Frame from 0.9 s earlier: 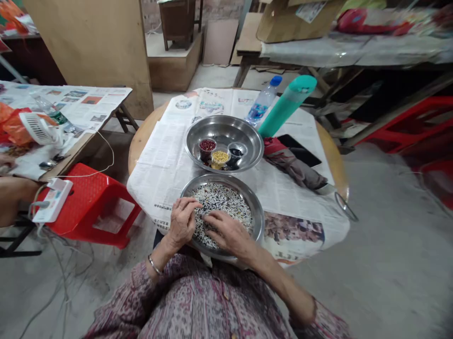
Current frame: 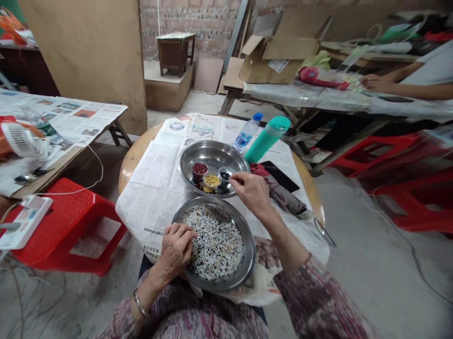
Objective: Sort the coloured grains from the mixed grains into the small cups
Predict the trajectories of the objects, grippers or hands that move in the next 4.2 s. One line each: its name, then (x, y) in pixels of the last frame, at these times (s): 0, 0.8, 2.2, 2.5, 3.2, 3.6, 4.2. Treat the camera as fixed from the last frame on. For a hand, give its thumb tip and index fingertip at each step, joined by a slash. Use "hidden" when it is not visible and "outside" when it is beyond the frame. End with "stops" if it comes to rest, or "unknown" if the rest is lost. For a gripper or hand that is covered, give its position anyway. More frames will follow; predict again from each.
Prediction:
left hand: (191, 238)/(198, 238) (191, 239)/(198, 238) (186, 232)/(194, 221) stops
right hand: (231, 180)/(228, 181) (225, 173)/(223, 176) (222, 234)/(222, 227) (196, 250)/(190, 250) (217, 243)/(211, 241) (212, 229)/(201, 225) (188, 252)/(183, 247)

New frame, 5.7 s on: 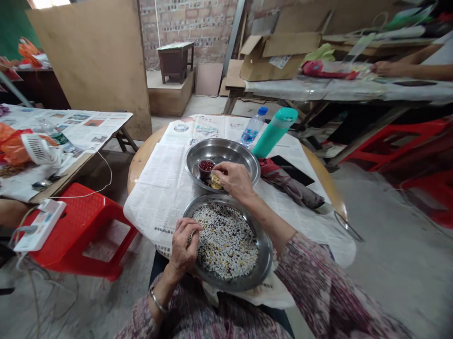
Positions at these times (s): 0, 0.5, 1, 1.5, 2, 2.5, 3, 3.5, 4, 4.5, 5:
left hand: (196, 230)/(204, 233) (196, 230)/(204, 232) (195, 230)/(203, 231) (195, 228)/(203, 229) (194, 228)/(201, 223) (213, 243)/(214, 232) (219, 238)/(226, 244) (228, 240)/(231, 213) (228, 266)/(224, 270) (226, 240)/(230, 229) (234, 244)/(240, 246)
right hand: (215, 171)/(211, 171) (205, 166)/(200, 168) (209, 178)/(206, 180) (220, 230)/(213, 232) (209, 235)/(204, 236) (224, 247)/(215, 243) (241, 241)/(232, 238) (251, 247)/(240, 246) (254, 248)/(242, 246) (253, 248)/(243, 246) (256, 247)/(246, 244)

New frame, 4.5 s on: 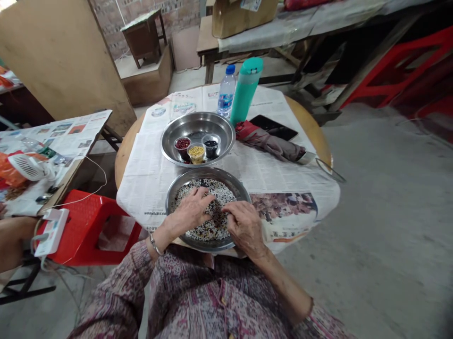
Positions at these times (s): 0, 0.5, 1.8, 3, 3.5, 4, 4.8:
left hand: (208, 212)/(211, 201) (215, 213)/(221, 214) (210, 220)/(215, 211) (206, 205)/(212, 206) (211, 218)/(216, 219) (213, 209)/(219, 209) (221, 213)/(227, 210)

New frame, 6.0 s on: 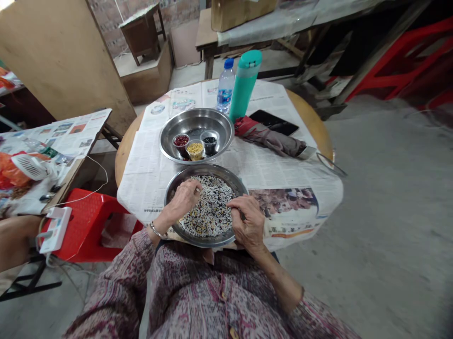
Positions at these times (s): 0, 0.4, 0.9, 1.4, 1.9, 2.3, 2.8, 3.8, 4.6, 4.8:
left hand: (196, 193)/(202, 191) (206, 218)/(211, 215) (204, 195)/(204, 185) (226, 217)/(229, 215) (189, 195)/(190, 192) (195, 224)/(200, 215) (211, 189)/(215, 183) (199, 204)/(201, 199) (199, 202)/(199, 201) (204, 231)/(210, 220)

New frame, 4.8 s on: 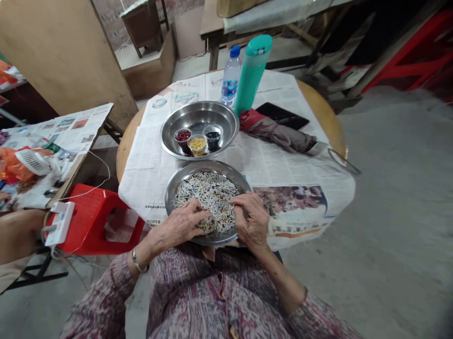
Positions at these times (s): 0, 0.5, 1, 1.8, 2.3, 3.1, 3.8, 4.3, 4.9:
left hand: (205, 229)/(211, 218) (203, 189)/(208, 190) (201, 170)/(204, 172) (196, 142)/(199, 146) (213, 224)/(209, 226) (200, 206)/(205, 200) (212, 201)/(217, 195) (225, 226)/(229, 228) (191, 195)/(197, 199)

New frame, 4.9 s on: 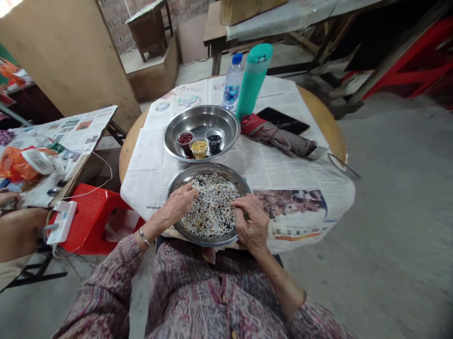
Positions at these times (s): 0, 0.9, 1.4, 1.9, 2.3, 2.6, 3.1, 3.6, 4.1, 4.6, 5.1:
left hand: (192, 197)/(198, 200) (222, 203)/(230, 185) (205, 218)/(205, 220) (188, 205)/(194, 208) (186, 206)/(195, 205) (185, 207)/(195, 207) (186, 206)/(194, 207) (187, 203)/(191, 205) (176, 187)/(182, 183) (177, 187)/(185, 185) (177, 187)/(186, 185)
right hand: (237, 206)/(230, 208) (238, 207)/(229, 208) (237, 206)/(230, 208) (229, 208)/(222, 205) (202, 202)/(204, 196) (199, 206)/(196, 208) (205, 225)/(200, 229) (217, 213)/(214, 204) (208, 208)/(206, 202) (192, 199)/(188, 201) (192, 229)/(189, 228)

